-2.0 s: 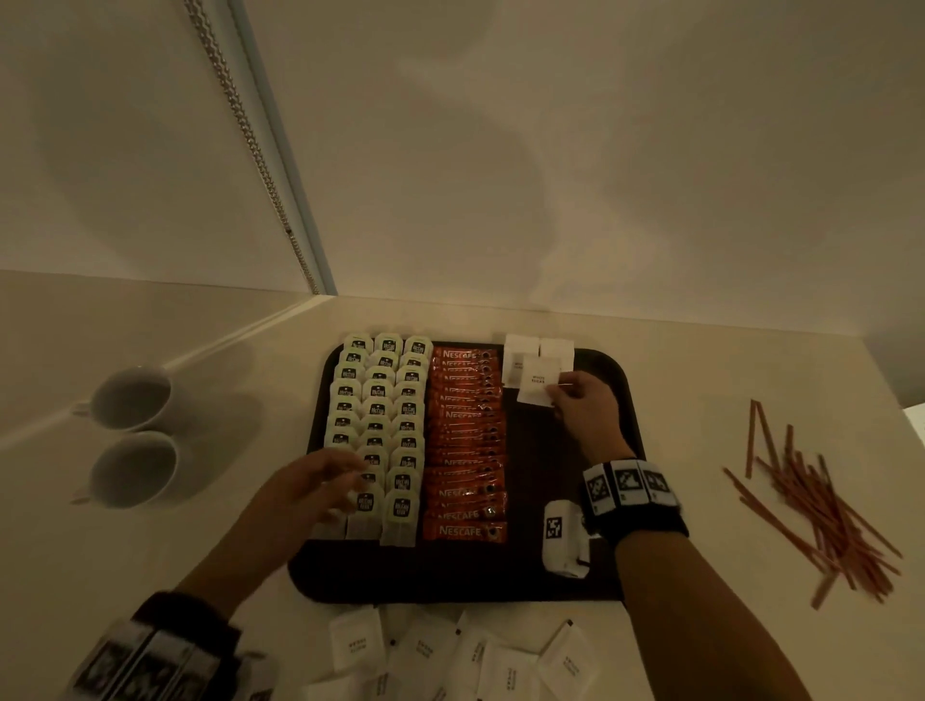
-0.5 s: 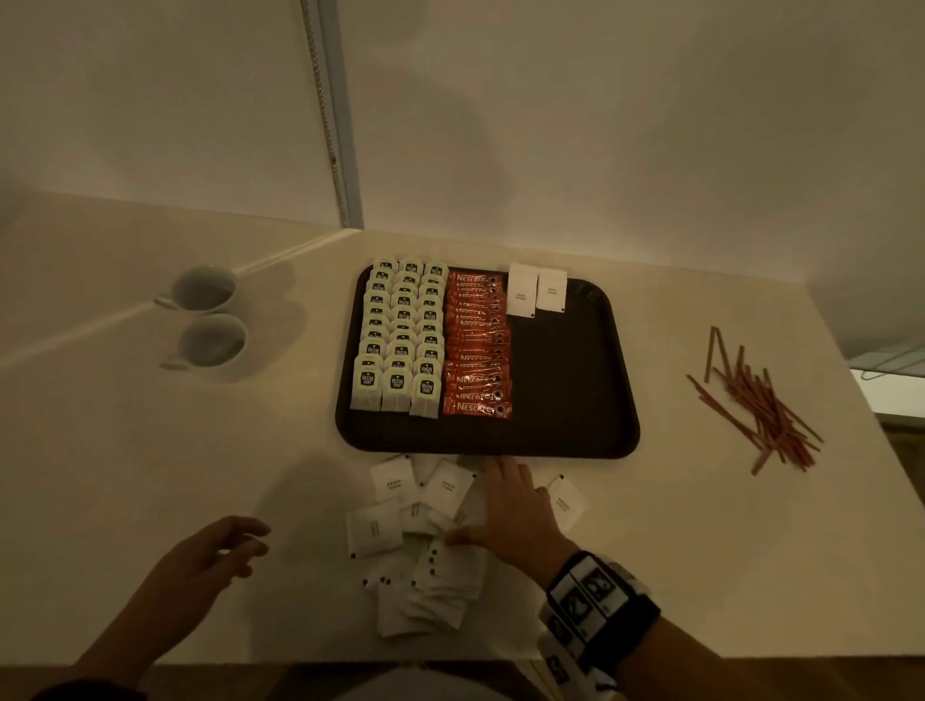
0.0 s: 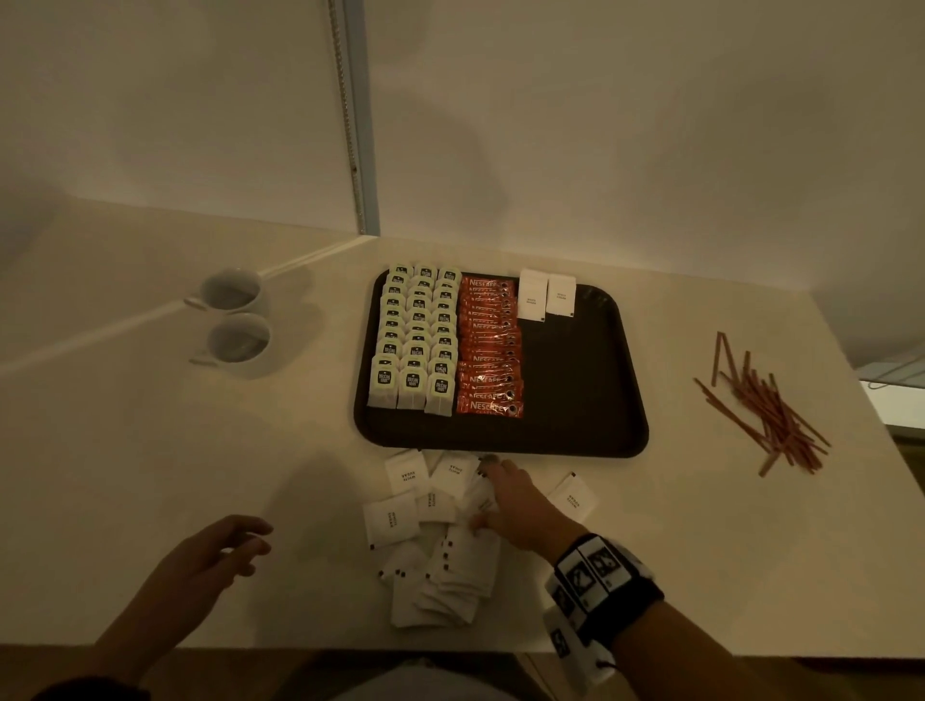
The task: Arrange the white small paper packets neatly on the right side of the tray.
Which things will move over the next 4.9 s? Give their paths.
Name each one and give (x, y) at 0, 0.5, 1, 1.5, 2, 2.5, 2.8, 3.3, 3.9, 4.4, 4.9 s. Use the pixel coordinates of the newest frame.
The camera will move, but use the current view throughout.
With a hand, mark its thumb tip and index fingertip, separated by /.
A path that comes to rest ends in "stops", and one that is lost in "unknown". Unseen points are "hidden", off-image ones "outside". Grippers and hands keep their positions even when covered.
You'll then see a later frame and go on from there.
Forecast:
bunch of white paper packets: (478, 500) (506, 439) (470, 300) (466, 301) (465, 321) (474, 324) (470, 334) (453, 313) (458, 303) (455, 294) (462, 309)
white paper packet: hidden hidden hidden hidden (515, 280) (510, 278) (519, 288) (567, 302) (561, 302) (567, 279) (567, 279)
left hand: (252, 544)/(269, 540) (314, 462)/(327, 462) (478, 272)/(503, 260) (448, 265)/(489, 277) (490, 306)/(492, 294) (504, 309)/(493, 298) (478, 309)/(489, 304) (441, 288)/(466, 286) (443, 282)/(471, 278) (461, 279)/(468, 268) (467, 286)/(473, 280)
right hand: (464, 525)/(476, 465) (505, 456)/(493, 423) (450, 298)/(464, 271) (472, 300)/(474, 265) (526, 271)/(511, 255) (516, 273)/(512, 259) (529, 299)/(522, 296) (579, 306)/(579, 302) (574, 302)/(581, 302) (489, 280)/(492, 268) (490, 289)/(489, 284)

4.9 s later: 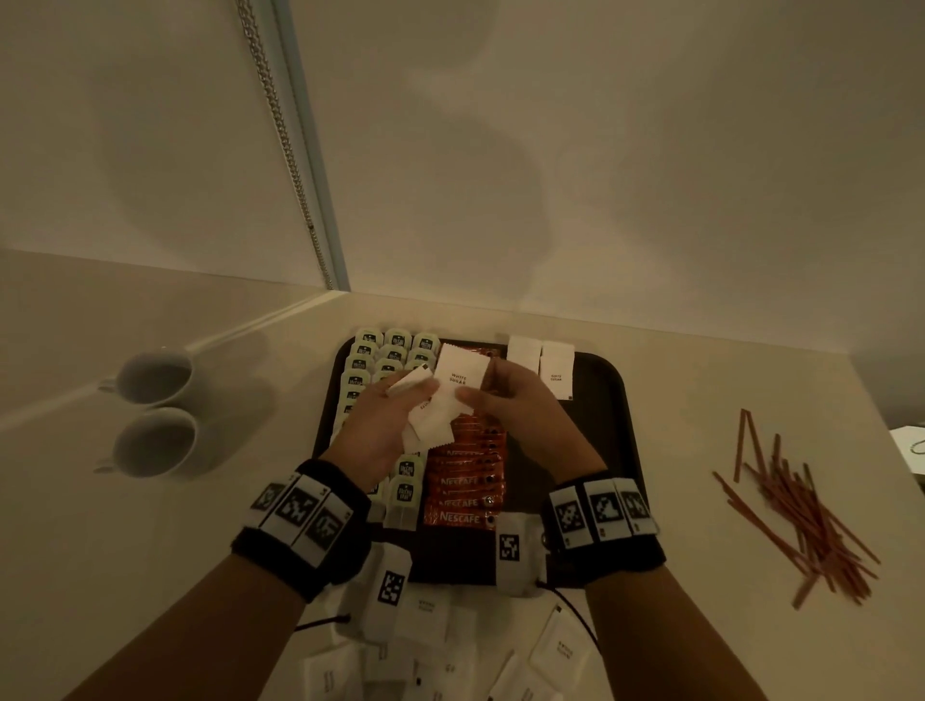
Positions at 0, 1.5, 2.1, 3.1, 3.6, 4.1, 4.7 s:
white paper packet: (460, 376) hidden hidden (522, 382) hidden hidden hidden
white paper packet: hidden (433, 383) (467, 376) (555, 384) stops
white paper packet: hidden hidden (426, 417) (420, 399) (435, 369) (516, 380) (524, 389)
left hand: (433, 384)/(442, 373) (413, 380)/(426, 362) (424, 399)/(434, 376) (409, 389)/(416, 367) (423, 373)/(423, 366) (418, 409)/(426, 410) (212, 575)/(230, 571)
right hand: (460, 390)/(462, 378) (446, 389)/(456, 377) (490, 382)/(487, 373) (570, 397)/(579, 397) (451, 388)/(457, 386) (530, 390)/(530, 384) (539, 390)/(545, 386)

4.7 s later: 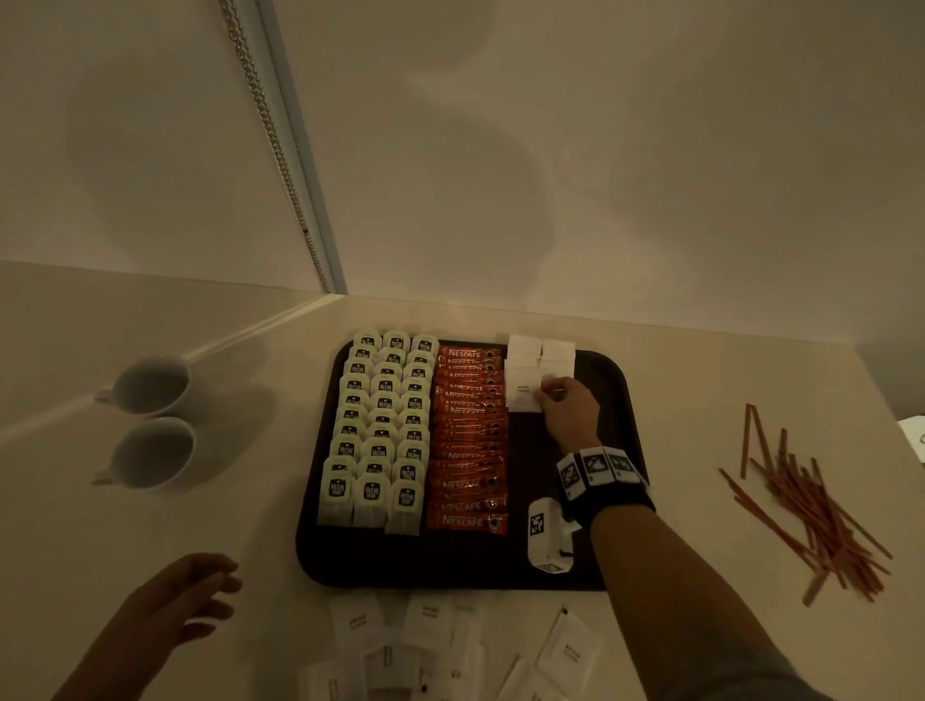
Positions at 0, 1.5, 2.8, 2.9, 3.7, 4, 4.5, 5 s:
bunch of white paper packets: hidden (523, 663) (463, 558) (458, 523) (453, 408) (451, 419) (450, 433) (445, 426)
white paper packet: hidden hidden hidden hidden hidden (514, 386) (502, 387) (494, 386)
left hand: (214, 585)/(231, 580) outside (336, 575)/(346, 531) (387, 520)/(402, 479) (448, 375)/(476, 361) (465, 387)/(482, 374) (483, 421)/(484, 394) (476, 402)/(467, 380)
right hand: (540, 390)/(546, 385) (511, 693)/(531, 641) (473, 557)/(468, 512) (471, 514)/(468, 477) (463, 393)/(488, 358) (501, 391)/(518, 367) (503, 385)/(503, 362) (515, 374)/(501, 362)

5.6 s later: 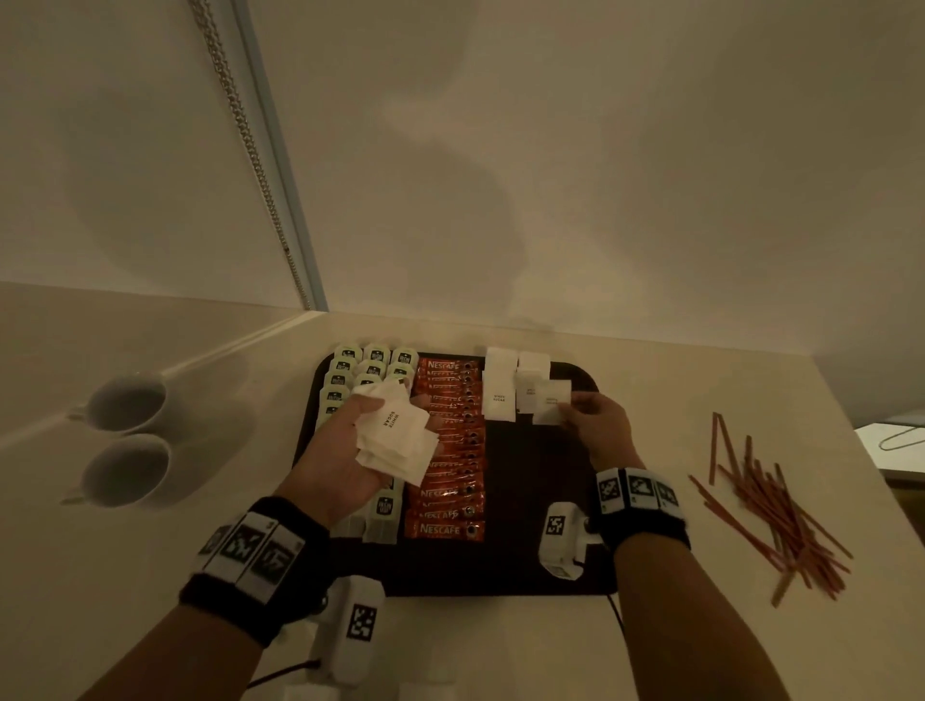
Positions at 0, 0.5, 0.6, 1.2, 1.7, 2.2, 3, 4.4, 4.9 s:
white paper packet: (551, 402) (533, 401) (532, 402) hidden hidden hidden (532, 403) hidden hidden
white paper packet: hidden hidden hidden (438, 401) (457, 401) (509, 410) hidden (501, 407) (501, 407)
left hand: (401, 406)/(420, 389) (388, 391)/(424, 385) (394, 390)/(421, 383) (420, 408)/(421, 382) (413, 404)/(418, 391) (370, 399)/(396, 389) (398, 396)/(411, 376) (396, 426)/(398, 383) (398, 408)/(387, 369)
right hand: (562, 404)/(566, 397) (543, 401)/(550, 400) (543, 403)/(553, 404) (448, 405)/(451, 388) (464, 407)/(465, 393) (515, 412)/(522, 405) (427, 392)/(436, 392) (559, 417)/(563, 409) (546, 412)/(555, 406)

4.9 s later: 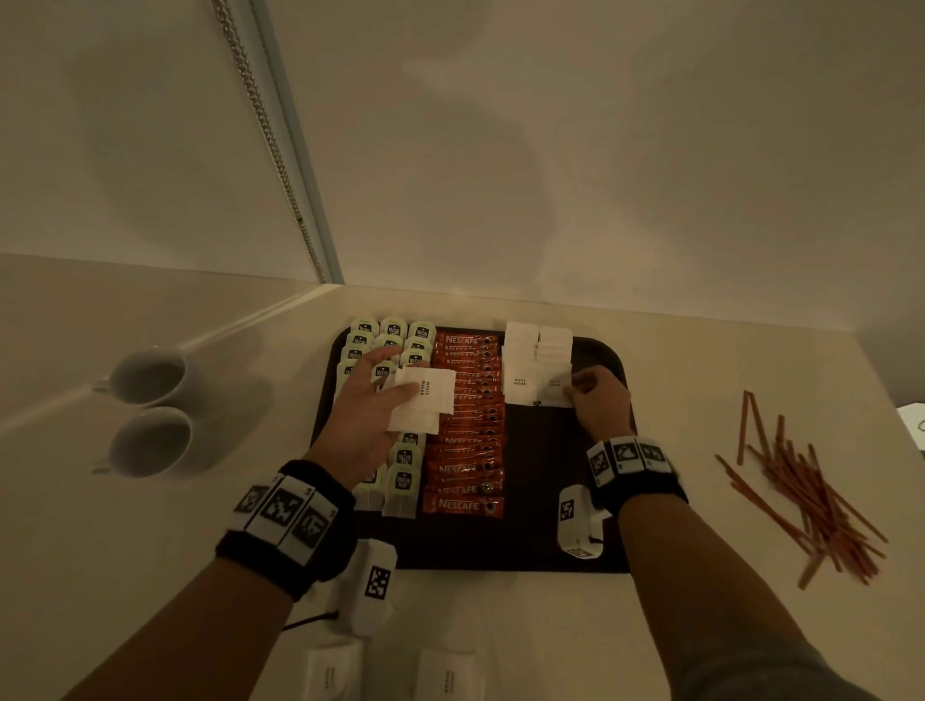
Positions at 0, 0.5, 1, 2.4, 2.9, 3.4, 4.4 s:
bunch of white paper packets: (421, 400) (430, 404) (440, 424) (425, 394) hidden hidden hidden
white paper packet: hidden (453, 376) (468, 381) (519, 393) stops
white paper packet: hidden hidden hidden hidden (464, 391) (567, 395) hidden
white paper packet: hidden hidden hidden hidden (427, 429) (420, 404) (429, 376)
left hand: (416, 384)/(404, 344) (436, 373)/(426, 343) (453, 394)/(454, 378) (422, 388)/(423, 352) (437, 385)/(441, 381) (420, 401)/(412, 366) (415, 364)/(418, 355)
right hand: (567, 389)/(577, 382) (461, 368)/(456, 347) (469, 374)/(481, 345) (513, 363)/(519, 368) (469, 371)/(472, 360) (571, 391)/(577, 376) (515, 364)/(523, 364)

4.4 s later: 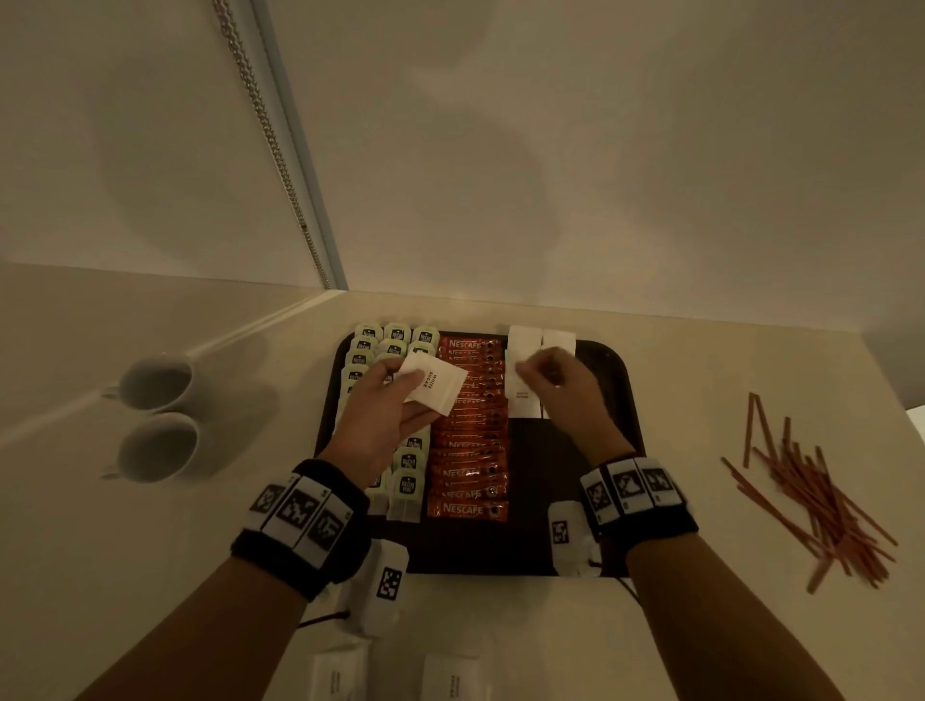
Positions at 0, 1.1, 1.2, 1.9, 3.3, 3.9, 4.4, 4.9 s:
white paper packet: (432, 382) (549, 413) (536, 413) hidden (523, 411) stops
bunch of white paper packets: hidden hidden hidden hidden (469, 638) (410, 411) (419, 418) (391, 406)
white paper packet: hidden hidden hidden hidden hidden hidden (461, 421) (459, 395)
left hand: (419, 370)/(422, 360) (314, 488)/(330, 481) (290, 525)/(309, 516) (178, 623)/(203, 612) (209, 639)/(233, 632) (398, 367)/(438, 363) (422, 382)/(442, 367) (432, 386)/(426, 362)
right hand: (518, 368)/(526, 369) (564, 412)/(565, 403) (553, 415)/(556, 407) (511, 411)/(518, 411) (456, 633)/(453, 591) (393, 419)/(407, 383) (443, 408)/(447, 338) (467, 406)/(475, 378)

